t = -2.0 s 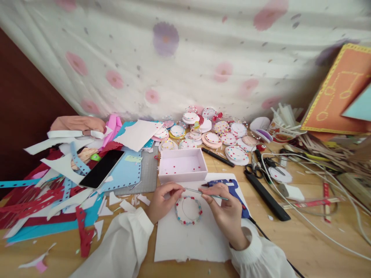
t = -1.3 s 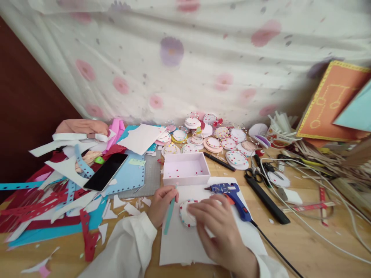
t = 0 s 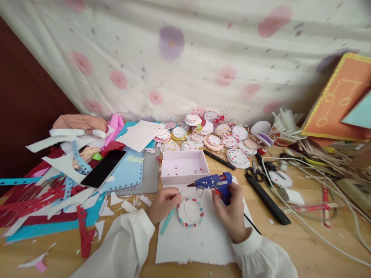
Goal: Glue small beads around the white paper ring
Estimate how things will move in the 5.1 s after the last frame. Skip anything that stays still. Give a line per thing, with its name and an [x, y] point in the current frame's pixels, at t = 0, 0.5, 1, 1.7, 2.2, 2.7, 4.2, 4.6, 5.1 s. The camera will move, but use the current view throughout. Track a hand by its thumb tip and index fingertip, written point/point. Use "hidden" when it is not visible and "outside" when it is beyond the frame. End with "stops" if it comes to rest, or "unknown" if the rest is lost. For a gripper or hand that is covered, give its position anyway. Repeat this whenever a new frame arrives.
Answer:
teal tweezers: [170, 215] [170, 216] [170, 216] [170, 216] [170, 216] [169, 215] [219, 200] [214, 204] [208, 209]
blue hot glue gun: [217, 184] [215, 184] [215, 185] [214, 184] [214, 185] [225, 181] [233, 190] stops
left hand: [180, 196]/[175, 207] [180, 197]/[175, 208] [180, 197]/[175, 208] [180, 197]/[175, 208] [180, 198]/[175, 208] [179, 197]/[175, 208] [183, 200]/[185, 193] [195, 234]/[196, 197] [198, 235]/[196, 203]
right hand: [213, 191]/[225, 183] [213, 193]/[222, 185] [213, 194]/[222, 185] [213, 193]/[222, 185] [214, 194]/[221, 185] [220, 191]/[231, 185] [216, 190]/[218, 194] [208, 195]/[212, 200] [204, 201]/[211, 206]

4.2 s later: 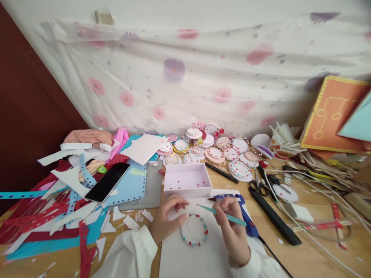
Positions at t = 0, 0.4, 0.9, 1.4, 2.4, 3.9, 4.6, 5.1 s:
teal tweezers: [223, 215] [218, 219] [212, 224] [210, 224] [210, 225] [216, 225] [209, 233] [214, 231]
left hand: [186, 215]/[188, 208] [200, 253]/[199, 212] [203, 254]/[200, 218] [202, 253]/[199, 219] [203, 253]/[199, 220] [203, 255]/[199, 221] [202, 251]/[198, 221] [201, 248]/[197, 221]
right hand: [219, 204]/[222, 208] [211, 209]/[216, 214] [208, 216]/[215, 222] [206, 216]/[214, 223] [205, 217]/[213, 224] [213, 216]/[219, 221] [205, 224]/[210, 230] [210, 221]/[216, 227]

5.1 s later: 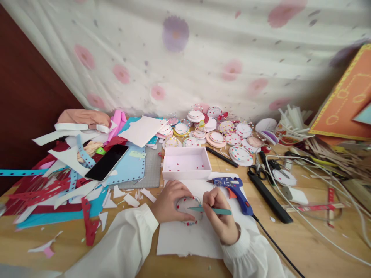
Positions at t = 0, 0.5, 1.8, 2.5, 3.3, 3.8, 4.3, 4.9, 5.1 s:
teal tweezers: [210, 210] [221, 196] [199, 168] [208, 168] [208, 166] [207, 167] [206, 167] [213, 166] [208, 168]
left hand: [197, 224]/[194, 201] [193, 220]/[190, 180] [181, 190]/[179, 185] [182, 190]/[180, 184] stops
right hand: [207, 201]/[213, 207] [217, 194]/[219, 194] [196, 169]/[199, 168] [211, 169]/[208, 164] [212, 168]/[208, 167] [213, 166]/[208, 167] [212, 166]/[208, 169] [217, 166]/[213, 169] [214, 167]/[209, 170]

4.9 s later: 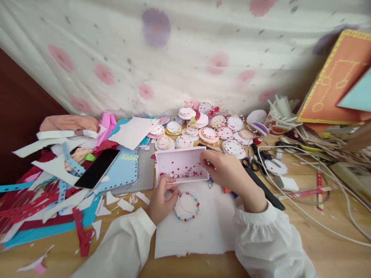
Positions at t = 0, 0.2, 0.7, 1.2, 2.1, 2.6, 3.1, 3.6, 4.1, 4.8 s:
teal tweezers: [205, 163] [200, 165] [202, 164] [199, 165] [200, 158] [200, 188] [197, 189] [197, 188] [197, 190] [204, 188]
left hand: [178, 191]/[175, 184] [178, 190]/[175, 184] [177, 190]/[174, 183] [176, 190]/[174, 183] [175, 187]/[173, 180] [175, 189]/[179, 189] [178, 189]/[181, 192] [177, 189]/[181, 192] [178, 189]/[183, 192] [173, 186]/[178, 188]
right hand: [209, 163]/[205, 166] [205, 164]/[201, 168] [208, 163]/[205, 167] [205, 163]/[202, 168] [203, 159]/[210, 164] [203, 189]/[219, 196] [198, 190]/[212, 196] [198, 190]/[213, 196] [199, 190]/[214, 197] [206, 191]/[218, 207]

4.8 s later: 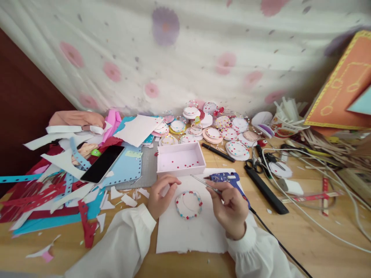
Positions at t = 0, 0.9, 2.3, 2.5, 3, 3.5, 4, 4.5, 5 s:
teal tweezers: [208, 186] [168, 202] [172, 206] stops
blue hot glue gun: [231, 181] [228, 179] [214, 175] [214, 175] [214, 175] [214, 174] [222, 173] [227, 178] [229, 178]
left hand: [177, 183]/[181, 186] [176, 185]/[171, 198] [179, 192]/[172, 202] stops
right hand: [209, 189]/[222, 206] [222, 190]/[237, 184] [214, 184]/[222, 177] [214, 184]/[222, 177] [214, 184]/[222, 177] [214, 183]/[222, 177] [219, 182]/[231, 175] [227, 187]/[235, 182] [171, 205]/[168, 207]

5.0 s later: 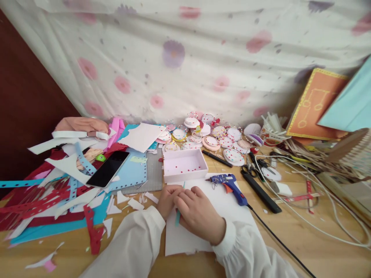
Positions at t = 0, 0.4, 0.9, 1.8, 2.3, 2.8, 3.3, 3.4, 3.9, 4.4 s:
teal tweezers: [180, 207] [188, 196] [223, 192] [214, 203] [215, 203] stops
right hand: [180, 206]/[177, 207] [189, 197]/[186, 205] [216, 187]/[223, 190] [207, 199]/[216, 200] [208, 200]/[216, 201] [209, 199]/[216, 200] [211, 198]/[219, 200] [210, 201]/[217, 201] stops

